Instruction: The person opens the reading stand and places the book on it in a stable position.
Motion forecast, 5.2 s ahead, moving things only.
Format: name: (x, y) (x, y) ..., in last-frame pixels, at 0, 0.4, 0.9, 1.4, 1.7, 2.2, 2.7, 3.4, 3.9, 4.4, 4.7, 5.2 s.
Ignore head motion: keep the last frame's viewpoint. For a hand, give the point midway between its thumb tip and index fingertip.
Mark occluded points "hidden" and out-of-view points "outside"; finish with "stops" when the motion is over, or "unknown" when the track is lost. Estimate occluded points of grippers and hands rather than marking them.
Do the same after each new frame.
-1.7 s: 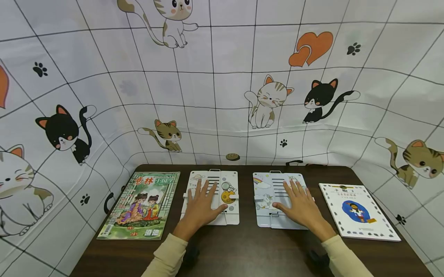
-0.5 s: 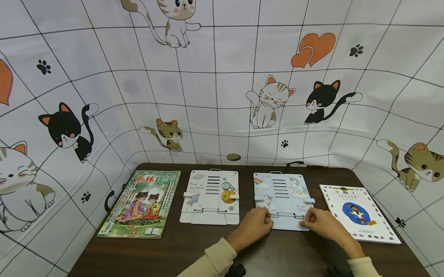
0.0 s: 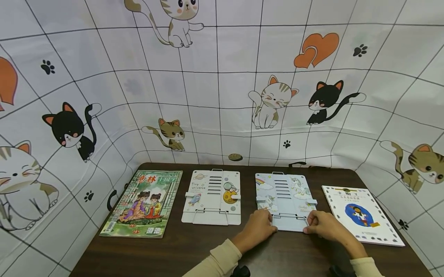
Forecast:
light blue unicorn reading stand: (284, 200) (284, 200) (284, 200) (284, 200) (285, 200) (284, 200) (284, 199) (286, 193) (288, 190) stops
left hand: (271, 225) (272, 226) (273, 226) (270, 222) (260, 198) (257, 193) (255, 196) (257, 185) (259, 183) (260, 180) (261, 177) (260, 172)
right hand: (303, 226) (303, 227) (302, 227) (306, 225) (308, 199) (305, 191) (307, 191) (309, 188) (309, 186) (312, 186) (313, 188) (308, 196)

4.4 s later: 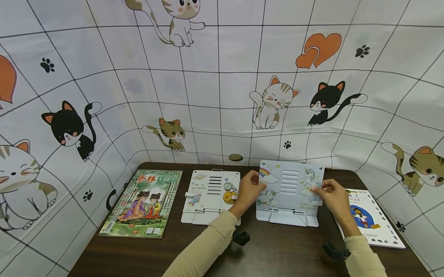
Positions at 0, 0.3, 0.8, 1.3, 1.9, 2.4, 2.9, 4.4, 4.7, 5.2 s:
light blue unicorn reading stand: (289, 189) (289, 190) (286, 190) (277, 193) (266, 189) (263, 187) (263, 188) (265, 185) (268, 183) (273, 177)
left hand: (261, 181) (261, 177) (260, 173) (257, 167) (258, 162) (261, 160) (257, 177) (264, 199) (265, 198) (258, 187)
right hand: (312, 187) (314, 189) (308, 197) (290, 206) (268, 210) (257, 208) (257, 209) (263, 156) (268, 156) (287, 157)

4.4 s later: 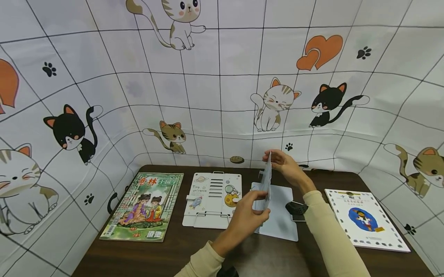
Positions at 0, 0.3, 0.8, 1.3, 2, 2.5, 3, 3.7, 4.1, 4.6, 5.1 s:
light blue unicorn reading stand: (266, 187) (269, 186) (275, 180) (280, 177) (284, 176) stops
left hand: (266, 201) (267, 201) (260, 190) (257, 176) (253, 171) (253, 169) (253, 168) (253, 168) (254, 168) (258, 165) (259, 168)
right hand: (264, 158) (269, 158) (289, 159) (304, 166) (309, 168) (309, 174) (285, 240) (287, 245) (290, 228) (288, 199) (290, 202)

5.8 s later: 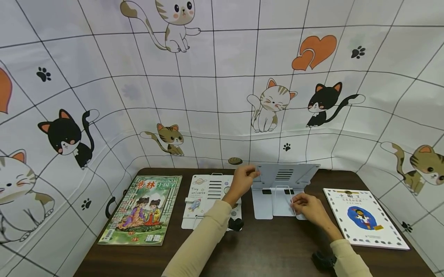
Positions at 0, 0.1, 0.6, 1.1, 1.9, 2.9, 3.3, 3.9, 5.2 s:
light blue unicorn reading stand: (284, 177) (284, 178) (285, 182) (285, 182) (285, 182) (285, 182) (283, 183) (283, 186) (284, 191)
left hand: (254, 175) (255, 176) (258, 179) (258, 180) (256, 180) (257, 185) (262, 194) (277, 205) (292, 204)
right hand: (288, 203) (288, 203) (288, 203) (289, 202) (317, 178) (314, 173) (307, 166) (292, 158) (284, 156)

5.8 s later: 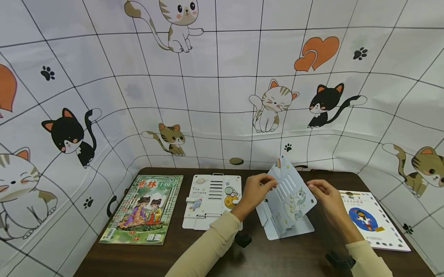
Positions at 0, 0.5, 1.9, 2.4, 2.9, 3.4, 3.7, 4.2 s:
light blue unicorn reading stand: (287, 193) (287, 193) (289, 193) (289, 190) (286, 185) stops
left hand: (274, 181) (269, 168) (266, 169) (263, 175) stops
right hand: (304, 183) (308, 207) (303, 209) (315, 198) (312, 183) (310, 176) stops

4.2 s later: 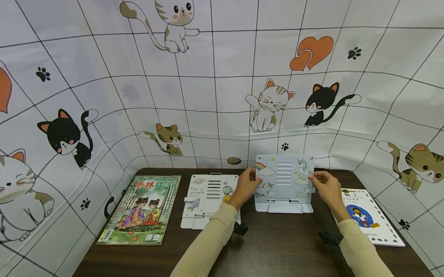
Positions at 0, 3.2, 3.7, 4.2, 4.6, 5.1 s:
white book with blue circle on cover: (360, 215) (343, 218) (341, 210) (327, 200) (313, 188) (301, 173)
left hand: (257, 175) (314, 223) (311, 213) (303, 194) (290, 180) (279, 169)
right hand: (309, 174) (359, 215) (360, 201) (347, 189) (333, 178) (320, 163)

